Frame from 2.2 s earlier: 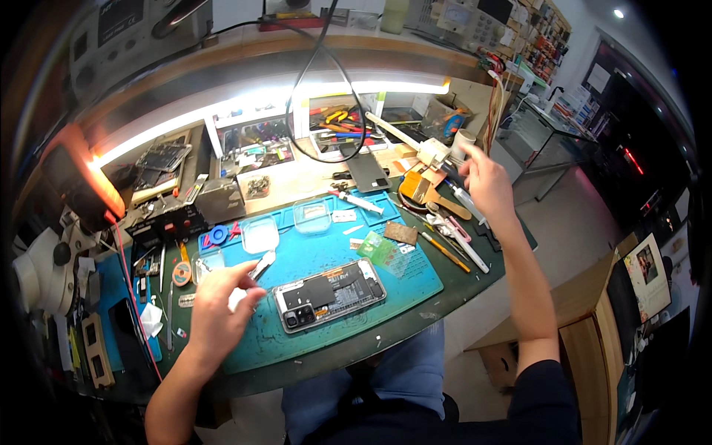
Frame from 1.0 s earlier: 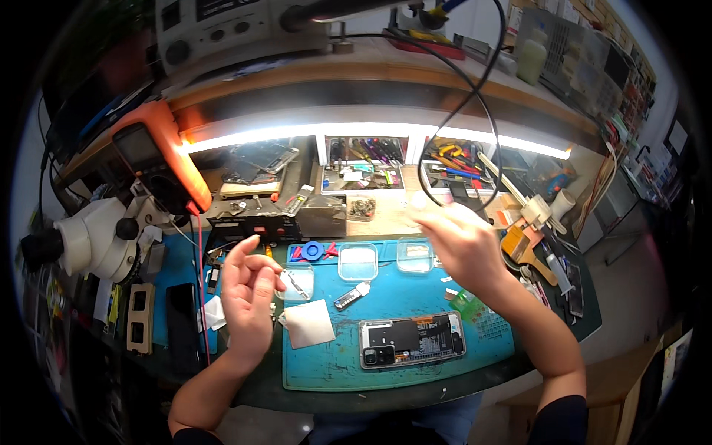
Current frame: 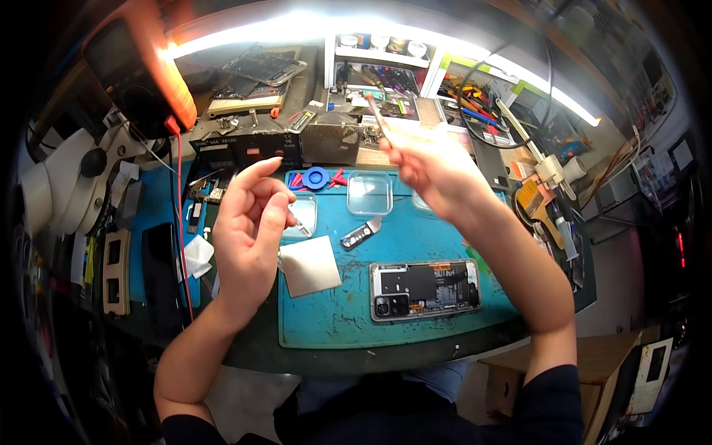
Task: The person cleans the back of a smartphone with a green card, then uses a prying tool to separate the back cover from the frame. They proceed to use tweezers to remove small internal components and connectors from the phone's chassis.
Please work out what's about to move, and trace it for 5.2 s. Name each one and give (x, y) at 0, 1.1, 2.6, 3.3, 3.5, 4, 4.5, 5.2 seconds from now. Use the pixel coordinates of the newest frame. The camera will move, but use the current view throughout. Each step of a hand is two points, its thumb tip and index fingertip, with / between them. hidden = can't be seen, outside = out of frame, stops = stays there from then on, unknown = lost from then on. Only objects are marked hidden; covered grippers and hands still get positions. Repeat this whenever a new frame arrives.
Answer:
precision screwdriver: (379, 120) (491, 203) (457, 245) (458, 243) (459, 243) (434, 253) (408, 252) (401, 244)
small black and white glue tube: (360, 234) (360, 234) (340, 208) hidden hidden hidden hidden hidden
clear plastic box with whitish bottom: (369, 195) (370, 194) (421, 213) stops
left hand: (287, 200)/(283, 158) (353, 217)/(356, 205) (319, 220)/(316, 216) (267, 119)/(264, 107) (279, 125)/(279, 112) (377, 261)/(395, 249) (369, 267)/(382, 258) (378, 263)/(375, 254)
right hand: (392, 134)/(383, 131) (494, 196)/(510, 158) (457, 240)/(468, 204) (454, 238)/(460, 209) (457, 238)/(465, 203) (433, 250)/(438, 214) (412, 255)/(396, 225) (398, 246)/(383, 217)

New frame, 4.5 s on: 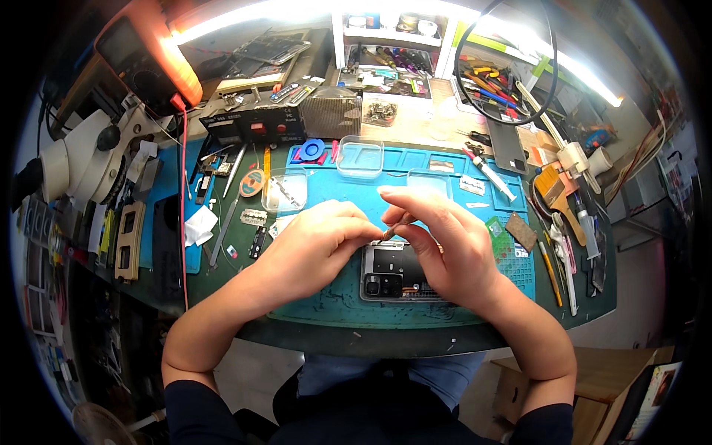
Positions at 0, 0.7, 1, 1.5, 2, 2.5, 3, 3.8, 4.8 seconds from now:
precision screwdriver: (398, 226) (390, 217) (388, 212) (385, 209) (387, 204) (389, 202) (422, 190) (415, 218) (416, 216)
left hand: (364, 243)/(378, 234) (375, 240)/(373, 231) (383, 238)/(389, 206) (394, 236)/(388, 206) (389, 235)/(386, 196) (392, 239)/(397, 185) (375, 235)/(376, 222) (388, 250)/(397, 239) (404, 237)/(403, 200)
right hand: (406, 231)/(383, 195) (389, 219)/(369, 185) (385, 215)/(359, 175) (389, 216)/(360, 170) (397, 207)/(366, 158) (389, 218)/(365, 159) (420, 195)/(419, 132) (417, 218)/(396, 175) (423, 219)/(396, 173)

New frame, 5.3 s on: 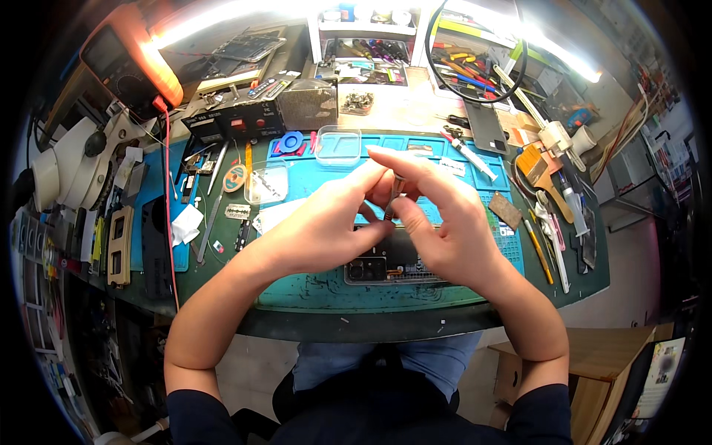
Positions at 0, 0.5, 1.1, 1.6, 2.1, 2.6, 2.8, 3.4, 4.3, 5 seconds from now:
precision screwdriver: (395, 194) (398, 194) (399, 215) (395, 226) (395, 219) (397, 220) (398, 221) (448, 178) (277, 77) (279, 78)
left hand: (399, 229)/(393, 193) (393, 228)/(391, 184) (379, 248)/(378, 240) (392, 257)/(408, 205) (386, 253)/(382, 220) (397, 261)/(407, 190) (399, 257)/(399, 205) (386, 222)/(381, 214) (367, 200)/(366, 186) (357, 190)/(352, 179)
right hand: (392, 213)/(373, 155) (400, 201)/(379, 149) (403, 223)/(378, 175) (395, 240)/(376, 197) (395, 229)/(371, 182) (399, 234)/(369, 185) (401, 230)/(371, 181) (451, 177)/(462, 119) (287, 80)/(285, 70) (291, 82)/(291, 74)

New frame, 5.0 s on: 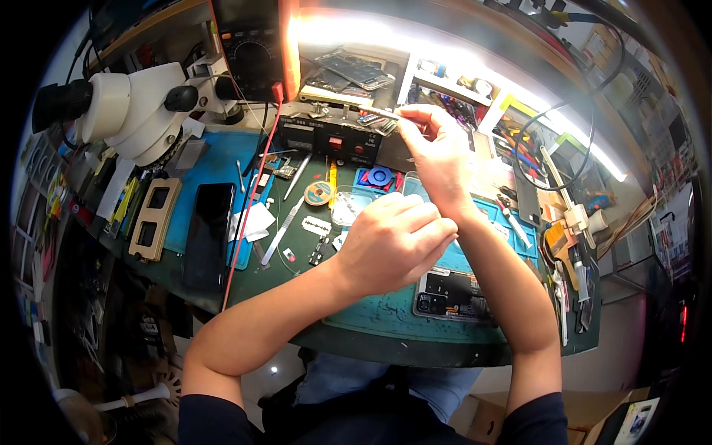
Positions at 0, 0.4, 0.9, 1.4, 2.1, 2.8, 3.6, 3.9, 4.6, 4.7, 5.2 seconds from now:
precision screwdriver: (389, 115) (455, 124) (482, 259) (480, 260) (477, 253) (485, 251) (465, 251) (463, 251) (456, 245) stops
left hand: (448, 238)/(450, 229) (426, 206)/(438, 200) (437, 273)/(447, 268) (438, 275)/(447, 270) (457, 272)/(467, 238) (455, 277)/(456, 251) (439, 236)/(441, 231) (425, 264)/(429, 258) (439, 263)/(451, 231) (434, 264)/(443, 232) (440, 270)/(447, 240)
right hand: (400, 123)/(401, 115) (464, 127)/(475, 109) (480, 254)/(491, 221) (478, 254)/(487, 222) (471, 264)/(477, 224) (480, 256)/(489, 215) (461, 252)/(475, 214) (460, 251)/(472, 212) (448, 255)/(450, 213) (447, 253)/(453, 209) (454, 250)/(458, 207)

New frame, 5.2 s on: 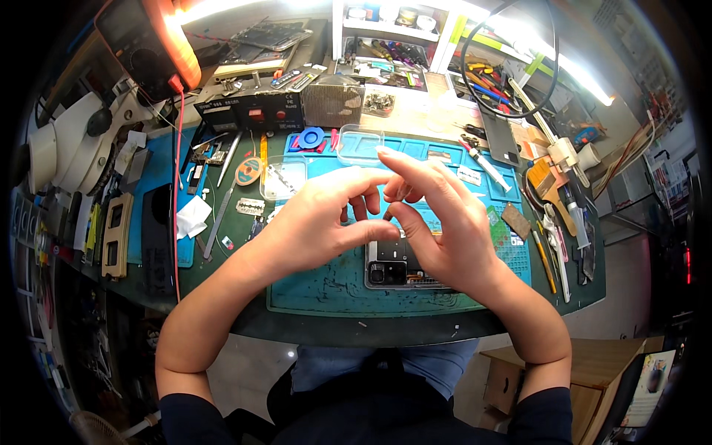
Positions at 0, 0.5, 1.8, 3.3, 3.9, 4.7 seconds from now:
precision screwdriver: (397, 199) (464, 166) (382, 213) (435, 216) (402, 237) (444, 242)
left hand: (389, 232)/(393, 195) (394, 197)/(394, 189) (395, 234)/(396, 185) (415, 188)/(412, 179) (358, 244)/(365, 233) (357, 266)/(369, 251)
right hand: (398, 207)/(382, 152) (468, 159)/(489, 99) (384, 213)/(368, 161) (435, 211)/(438, 154) (406, 237)/(391, 187) (439, 248)/(431, 198)

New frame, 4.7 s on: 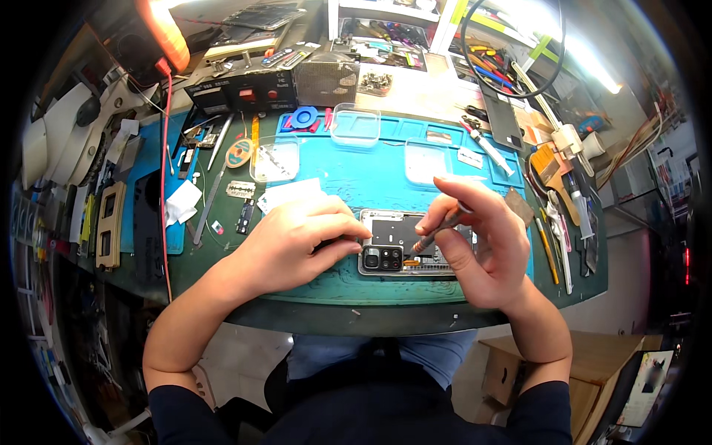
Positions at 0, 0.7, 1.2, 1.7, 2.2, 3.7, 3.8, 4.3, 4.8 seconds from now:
precision screwdriver: (444, 226) (538, 197) (539, 232) stops
metal tweezers: hidden hidden (547, 239) (547, 230) (557, 239) (410, 267) stops
left hand: (352, 251)/(364, 235) (372, 274)/(384, 250) (377, 270)/(383, 245) (371, 266)/(377, 247) (365, 254)/(375, 244) (367, 275)/(383, 249) stops
right hand: (438, 233)/(430, 178) (535, 215)/(542, 196) (565, 228)/(566, 226) (555, 243)/(560, 234) (551, 280)/(555, 223) (421, 270)/(437, 265) (421, 269)/(439, 268) (417, 268)/(435, 265) (426, 267)/(437, 264)

